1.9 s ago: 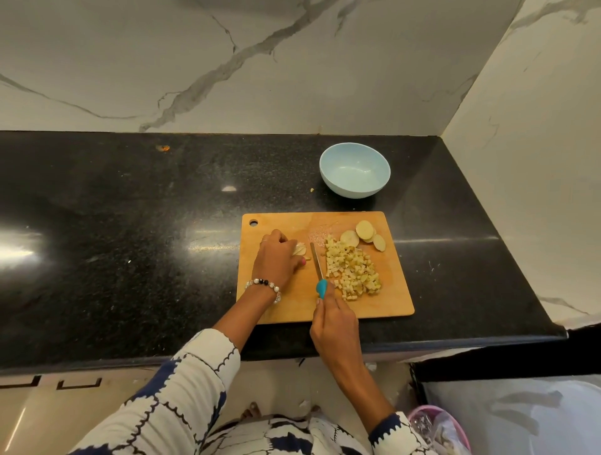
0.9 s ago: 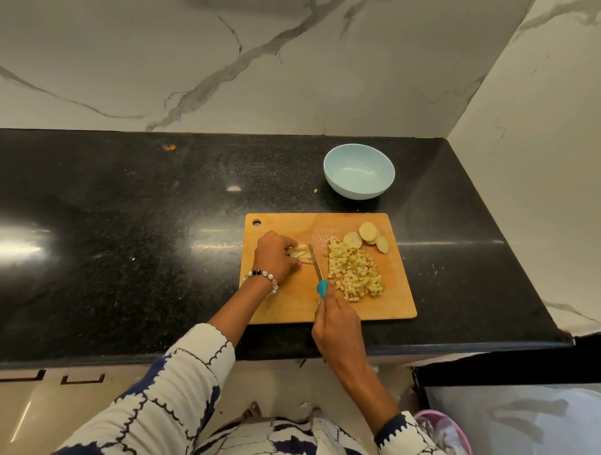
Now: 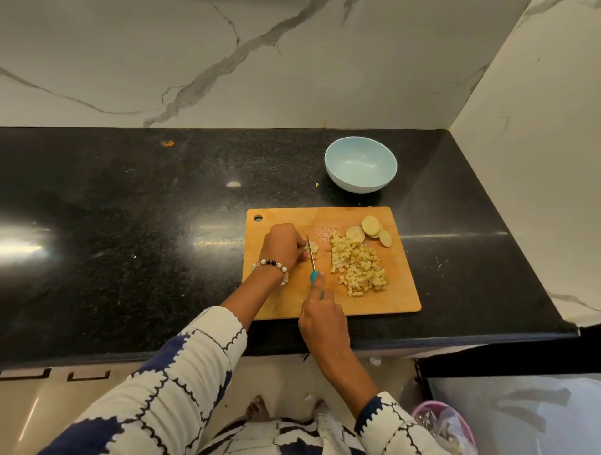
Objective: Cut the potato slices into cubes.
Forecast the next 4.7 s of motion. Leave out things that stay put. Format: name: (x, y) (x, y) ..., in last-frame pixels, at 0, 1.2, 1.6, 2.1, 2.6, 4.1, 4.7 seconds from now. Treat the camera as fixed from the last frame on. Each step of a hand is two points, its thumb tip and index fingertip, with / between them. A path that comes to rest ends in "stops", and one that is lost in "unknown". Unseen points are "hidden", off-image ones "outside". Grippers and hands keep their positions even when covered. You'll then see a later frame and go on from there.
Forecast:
knife with blue handle: (314, 269) (310, 265) (316, 281) (309, 270) (312, 286) (356, 268) (404, 256)
potato slice cut into strips: (310, 248) (303, 249) (305, 246) (297, 248) (299, 246) hidden hidden
left hand: (305, 245)/(300, 241) (299, 247)/(297, 244) (298, 246)/(296, 247) (294, 246)/(291, 239) (297, 246)/(294, 242) (315, 226)/(313, 220) (368, 236)/(356, 213)
right hand: (314, 300)/(330, 265) (311, 286)/(325, 258) (315, 339)/(328, 298) (308, 292)/(321, 267) (313, 348)/(320, 301) (361, 287)/(367, 266) (409, 271)/(406, 260)

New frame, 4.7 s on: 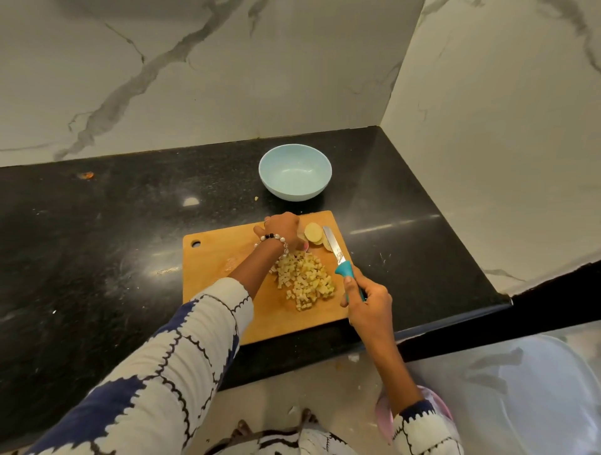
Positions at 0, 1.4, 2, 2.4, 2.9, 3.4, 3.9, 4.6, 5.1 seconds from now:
knife with blue handle: (342, 262) (264, 294) (250, 324) (276, 309) (262, 293) (248, 290) (250, 291) (256, 316) (240, 291)
pale round potato slice: (300, 239) (233, 273) stops
left hand: (310, 244)/(297, 222) (239, 284)/(231, 255) (193, 269)/(205, 253) (207, 267)/(212, 257) (240, 280)/(235, 257) (242, 279)/(237, 261) (239, 277)/(232, 257) (239, 276)/(232, 257) (238, 281)/(228, 261)
right hand: (348, 276)/(344, 265) (266, 311)/(274, 282) (258, 347)/(257, 313) (278, 335)/(284, 303) (266, 315)/(273, 288) (253, 318)/(261, 279) (255, 316)/(262, 277) (261, 348)/(266, 303) (250, 324)/(253, 281)

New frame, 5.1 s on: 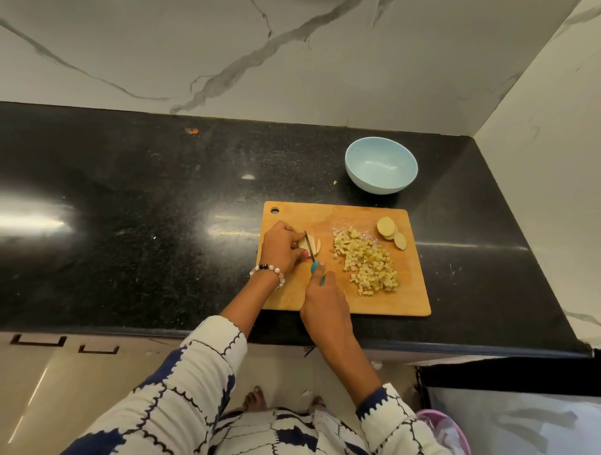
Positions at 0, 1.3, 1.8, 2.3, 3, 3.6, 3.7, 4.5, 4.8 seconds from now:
knife with blue handle: (314, 262) (347, 272) (343, 273) (332, 268) (326, 289) (320, 269) (318, 268) (321, 266) (312, 264)
left hand: (307, 254)/(302, 233) (316, 235)/(302, 248) (314, 252)/(315, 233) (313, 250)/(310, 230) (317, 247)/(308, 231) (308, 246)/(301, 230) (310, 248)/(302, 233) (307, 249)/(299, 236) (304, 247)/(298, 243)
right hand: (316, 294)/(327, 256) (346, 291)/(356, 266) (344, 287)/(348, 270) (331, 289)/(342, 267) (325, 346)/(332, 300) (322, 298)/(332, 269) (319, 315)/(326, 279) (320, 300)/(328, 273) (315, 302)/(319, 270)

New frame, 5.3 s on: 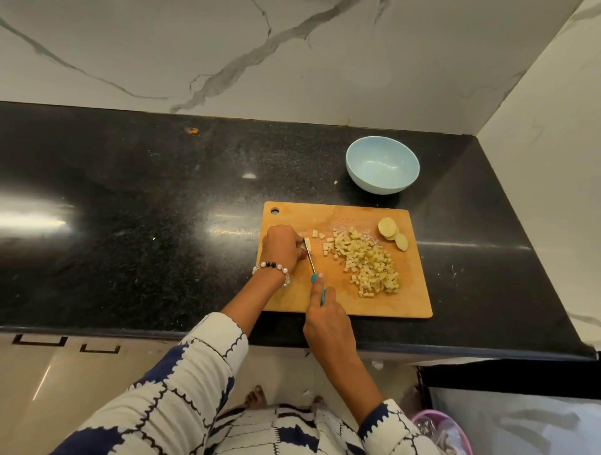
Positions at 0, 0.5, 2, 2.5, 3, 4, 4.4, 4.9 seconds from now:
knife with blue handle: (314, 273) (321, 273) (315, 278) (340, 264) (323, 286) (404, 255) (432, 261) (417, 258)
left hand: (306, 246)/(299, 239) (307, 248)/(298, 238) (287, 243)/(286, 236) (292, 238)/(292, 232) (295, 234)/(294, 228) (371, 215)/(369, 208) (394, 238)/(394, 209) (388, 226)/(384, 213)
right hand: (318, 333)/(323, 287) (320, 319)/(332, 276) (316, 305)/(325, 277) (335, 293)/(354, 261) (329, 320)/(334, 288) (412, 271)/(411, 258) (436, 275)/(435, 264) (421, 271)/(420, 262)

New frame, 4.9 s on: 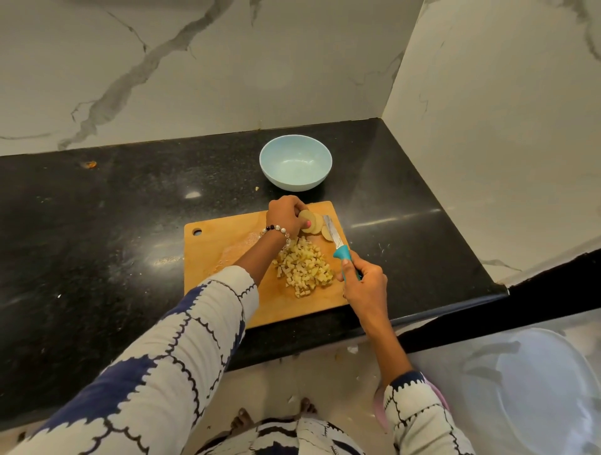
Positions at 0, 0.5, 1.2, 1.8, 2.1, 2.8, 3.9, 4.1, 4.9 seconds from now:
knife with blue handle: (340, 246) (306, 250) (249, 276) (254, 301) (250, 279) (249, 297) (250, 300) (242, 274) (259, 286)
round potato slice: (307, 220) (253, 237) (233, 257) stops
left hand: (311, 221)/(305, 209) (251, 229)/(246, 216) (239, 265)/(230, 241) (239, 263)/(230, 242) (237, 268)/(227, 243) (237, 267)/(226, 245) (232, 268)/(222, 251) (230, 268)/(221, 253) (231, 262)/(225, 261)
right hand: (345, 258)/(345, 249) (310, 268)/(316, 246) (250, 291)/(258, 263) (260, 330)/(265, 288) (255, 297)/(263, 264) (255, 324)/(258, 281) (257, 322)/(260, 281) (247, 291)/(251, 259) (265, 299)/(266, 273)

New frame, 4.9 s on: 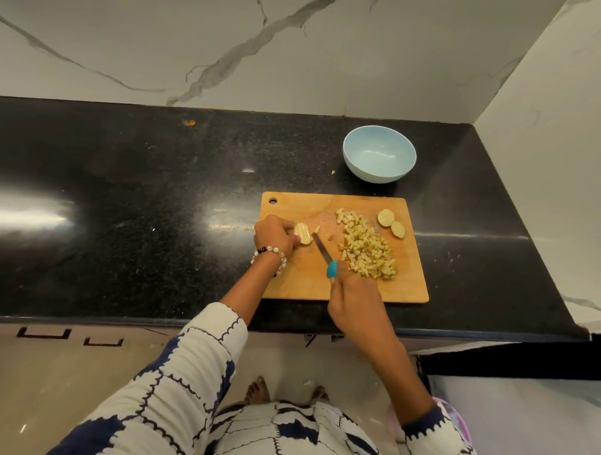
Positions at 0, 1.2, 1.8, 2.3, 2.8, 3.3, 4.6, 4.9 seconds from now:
knife with blue handle: (331, 262) (334, 251) (322, 251) (323, 259) (321, 256) (322, 265) (325, 271) (331, 256)
left hand: (301, 235)/(295, 233) (309, 237)/(310, 212) (314, 234)/(304, 215) stops
right hand: (336, 275)/(338, 252) (335, 265)/(341, 244) (323, 273)/(334, 243) (324, 308)/(335, 268) (319, 278)/(333, 252) (320, 286)/(334, 262) (322, 320)/(333, 282) (329, 279)/(343, 256)

